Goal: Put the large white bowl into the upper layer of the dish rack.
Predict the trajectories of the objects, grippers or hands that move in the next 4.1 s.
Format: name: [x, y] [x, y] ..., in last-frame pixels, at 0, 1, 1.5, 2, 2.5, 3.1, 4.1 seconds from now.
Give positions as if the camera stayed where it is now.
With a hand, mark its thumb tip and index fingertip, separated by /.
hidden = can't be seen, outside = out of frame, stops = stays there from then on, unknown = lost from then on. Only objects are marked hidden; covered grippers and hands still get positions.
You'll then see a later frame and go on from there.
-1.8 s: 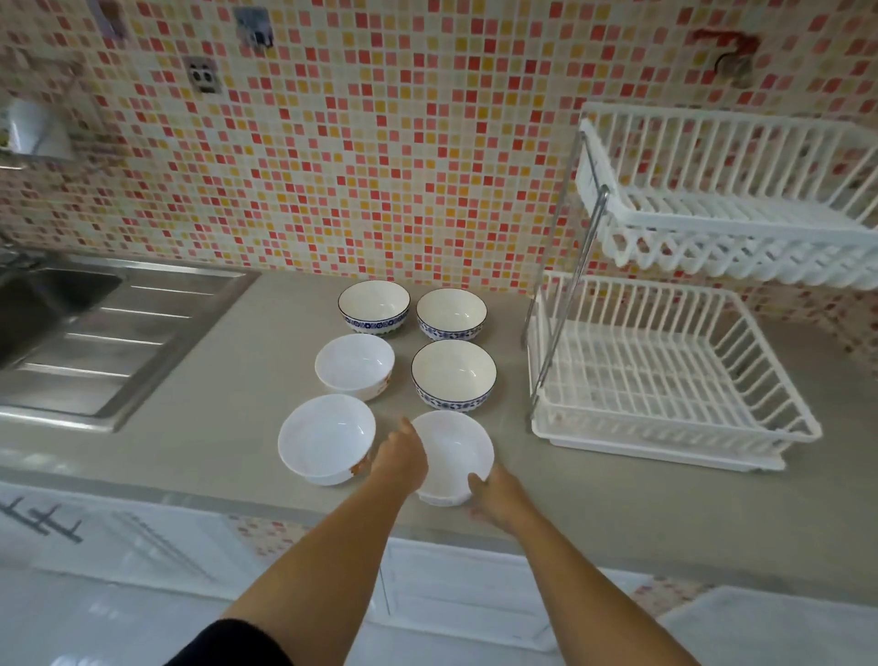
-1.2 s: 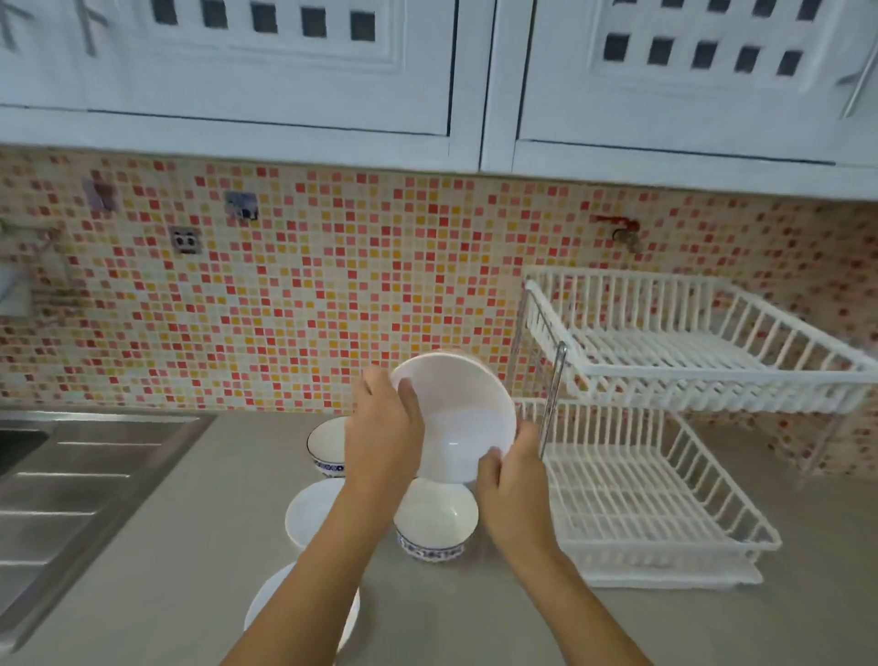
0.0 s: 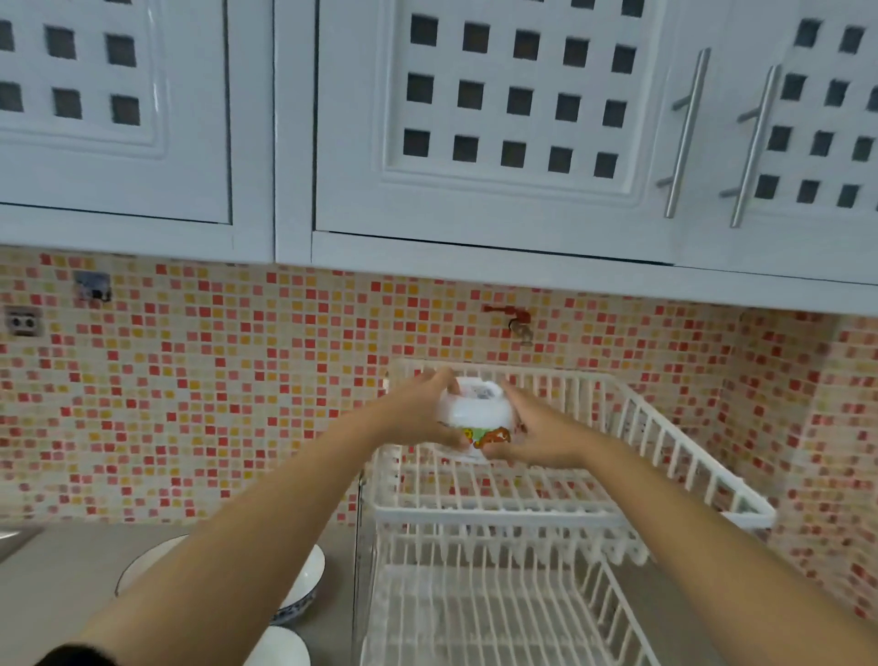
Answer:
white bowl with colorful cartoon band: [476, 415] [459, 453] stops
white bowl with gray print: outside outside outside outside outside [336, 347] [475, 424]
left hand: [470, 444]/[459, 391] [392, 375]/[383, 338] [64, 546]/[54, 509] outside outside [311, 361]/[330, 313] [471, 445]/[455, 400]
right hand: [474, 449]/[490, 373] [412, 384]/[433, 342] [91, 566]/[146, 512] outside [129, 539]/[150, 507] [441, 378]/[423, 301] [485, 456]/[492, 384]

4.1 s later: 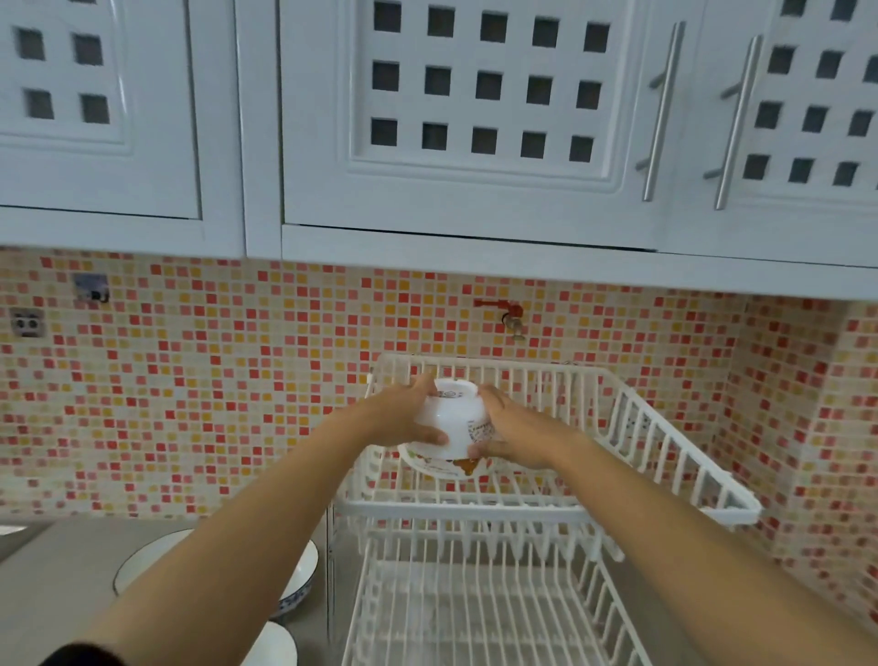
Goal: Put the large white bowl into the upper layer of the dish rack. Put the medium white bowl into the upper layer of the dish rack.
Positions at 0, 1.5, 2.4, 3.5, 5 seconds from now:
white bowl with bear pictures: hidden outside [112, 570] [462, 367] [452, 438]
left hand: [448, 440]/[435, 395] outside outside/[14, 562] [430, 409]/[418, 310] [449, 496]/[439, 383]
right hand: [463, 452]/[474, 378] outside/[132, 631] [146, 555]/[160, 507] [528, 413]/[510, 340] [483, 493]/[475, 417]

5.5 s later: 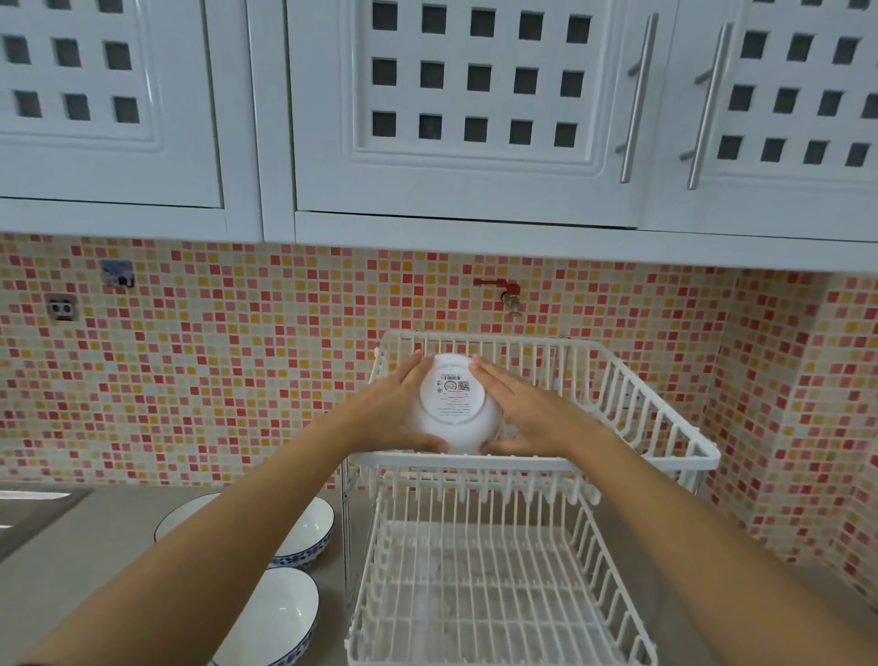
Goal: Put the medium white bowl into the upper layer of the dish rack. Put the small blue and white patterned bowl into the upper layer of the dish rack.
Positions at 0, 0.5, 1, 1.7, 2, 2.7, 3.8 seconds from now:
blue floral patterned bowl: [273, 618] [273, 618] [273, 618] [273, 618] [269, 621] [160, 469] [558, 336]
left hand: [451, 447]/[433, 349] [431, 377]/[409, 326] [246, 313]/[240, 287] [222, 590]/[208, 590] [210, 652]/[207, 632] [112, 419]/[131, 397] [556, 389]/[555, 275]
right hand: [475, 447]/[471, 356] [471, 400]/[474, 338] [258, 343]/[292, 292] [288, 598]/[328, 582] [298, 644]/[315, 644] [220, 462]/[239, 418] [629, 339]/[604, 290]

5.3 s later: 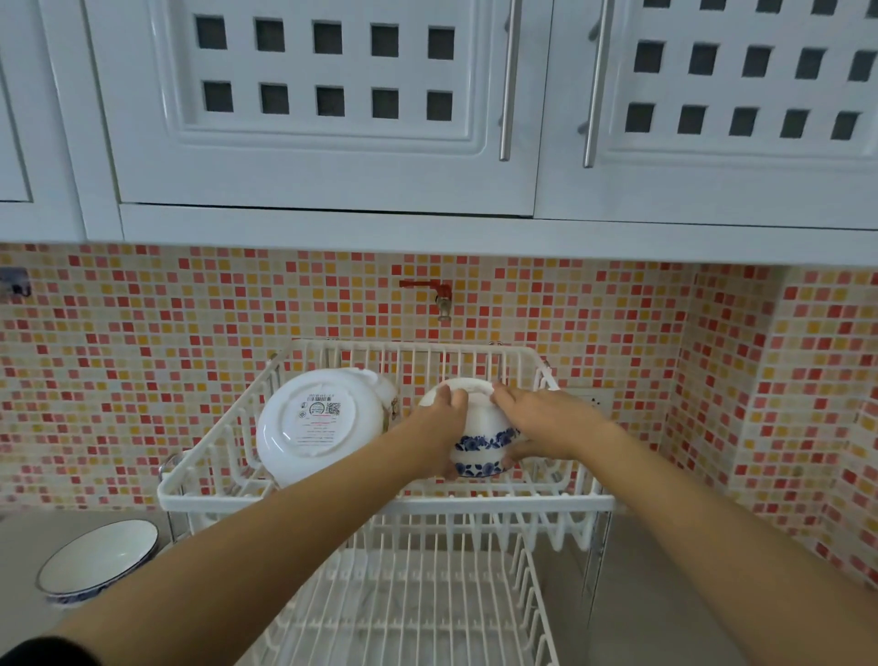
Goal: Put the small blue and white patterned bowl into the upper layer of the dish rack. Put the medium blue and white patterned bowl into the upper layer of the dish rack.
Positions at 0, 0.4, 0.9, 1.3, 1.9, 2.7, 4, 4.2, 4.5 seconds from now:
blue floral patterned bowl: [473, 428] [473, 427] [461, 442] stops
bowl with dark blue geometric flower band: [96, 562] [96, 562] [96, 562] [96, 562] [96, 562] [99, 559] outside outside [240, 299]
left hand: [454, 476]/[461, 391] [455, 466]/[455, 383] [450, 426]/[457, 355] [268, 317]/[256, 285] outside [49, 583]/[50, 586] outside outside [126, 388]/[175, 202]
right hand: [501, 461]/[490, 389] [499, 458]/[484, 383] [498, 445]/[489, 373] [295, 351]/[333, 297] [4, 488]/[74, 448] [82, 567]/[106, 592] outside/[58, 314] [58, 289]/[142, 243] [348, 286]/[368, 229]

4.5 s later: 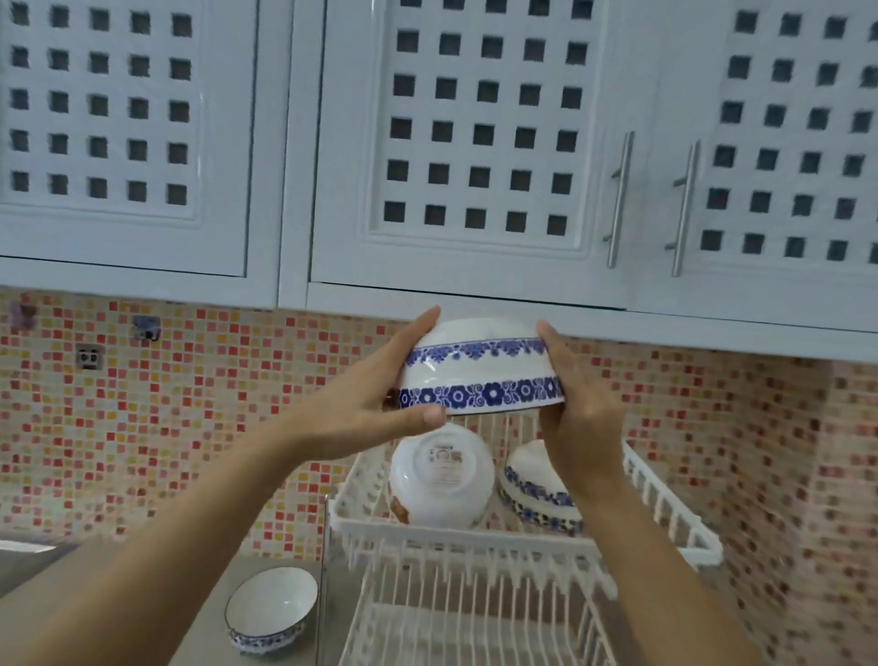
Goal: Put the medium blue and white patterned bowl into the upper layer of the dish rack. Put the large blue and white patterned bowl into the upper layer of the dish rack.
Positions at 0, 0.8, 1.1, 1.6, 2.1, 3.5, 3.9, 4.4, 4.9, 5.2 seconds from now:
bowl with dark blue geometric flower band: [480, 368] [599, 443] [588, 459] [579, 474] [548, 479] stops
blue rose patterned bowl: [270, 608] [270, 608] [270, 608] [270, 608] [270, 608] [270, 608] [276, 603] [248, 557] [196, 430] [200, 380]
left hand: [452, 424]/[447, 302] [597, 478]/[574, 419] [582, 499]/[563, 437] [575, 515]/[554, 440] [561, 441]/[551, 382] [205, 553]/[201, 540] [244, 600]/[239, 598] [220, 529]/[213, 540] [151, 405]/[170, 412] [152, 362]/[186, 367]
right hand: [543, 362]/[551, 322] [607, 494]/[598, 409] [596, 505]/[591, 431] [593, 526]/[585, 450] [584, 475]/[583, 409] [263, 568]/[307, 561] [288, 632]/[296, 643] [265, 589]/[288, 553] [249, 427]/[263, 407] [261, 384]/[266, 334]

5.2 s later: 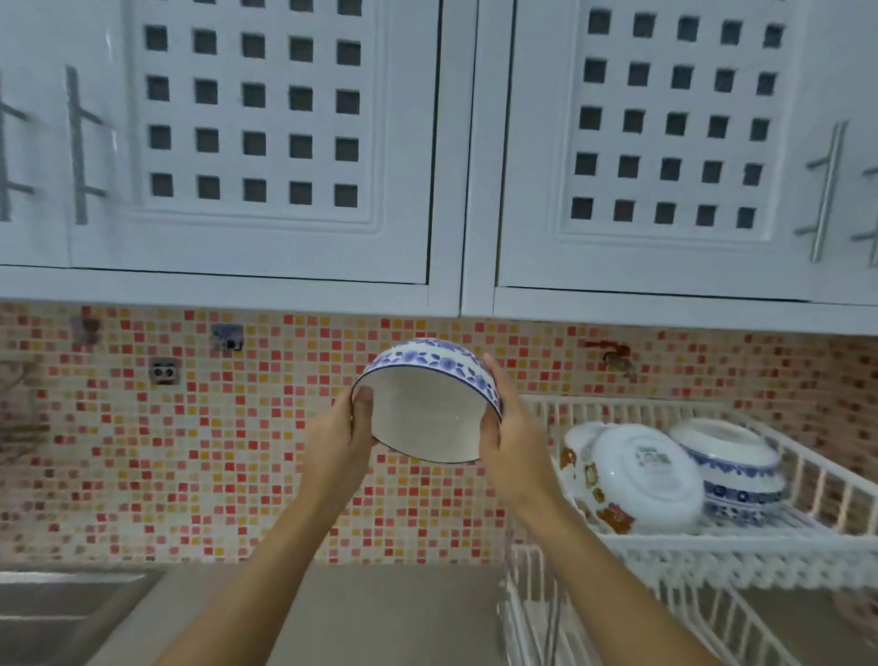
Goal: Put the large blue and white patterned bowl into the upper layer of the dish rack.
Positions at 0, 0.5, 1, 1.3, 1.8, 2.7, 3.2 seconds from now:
blue rose patterned bowl: [427, 401] [702, 384] [852, 439] [844, 456] [811, 475] [805, 476] [794, 474]
left hand: [367, 384]/[381, 385] [673, 379]/[652, 336] [871, 469]/[825, 393] [846, 507]/[796, 429] [811, 534]/[759, 431] [709, 508]/[639, 412] [700, 494]/[630, 419]
right hand: [484, 400]/[485, 347] [746, 398]/[763, 336] [865, 511]/[847, 378] [867, 521]/[825, 399] [828, 536]/[801, 412] [833, 537]/[790, 414] [828, 535]/[781, 418]

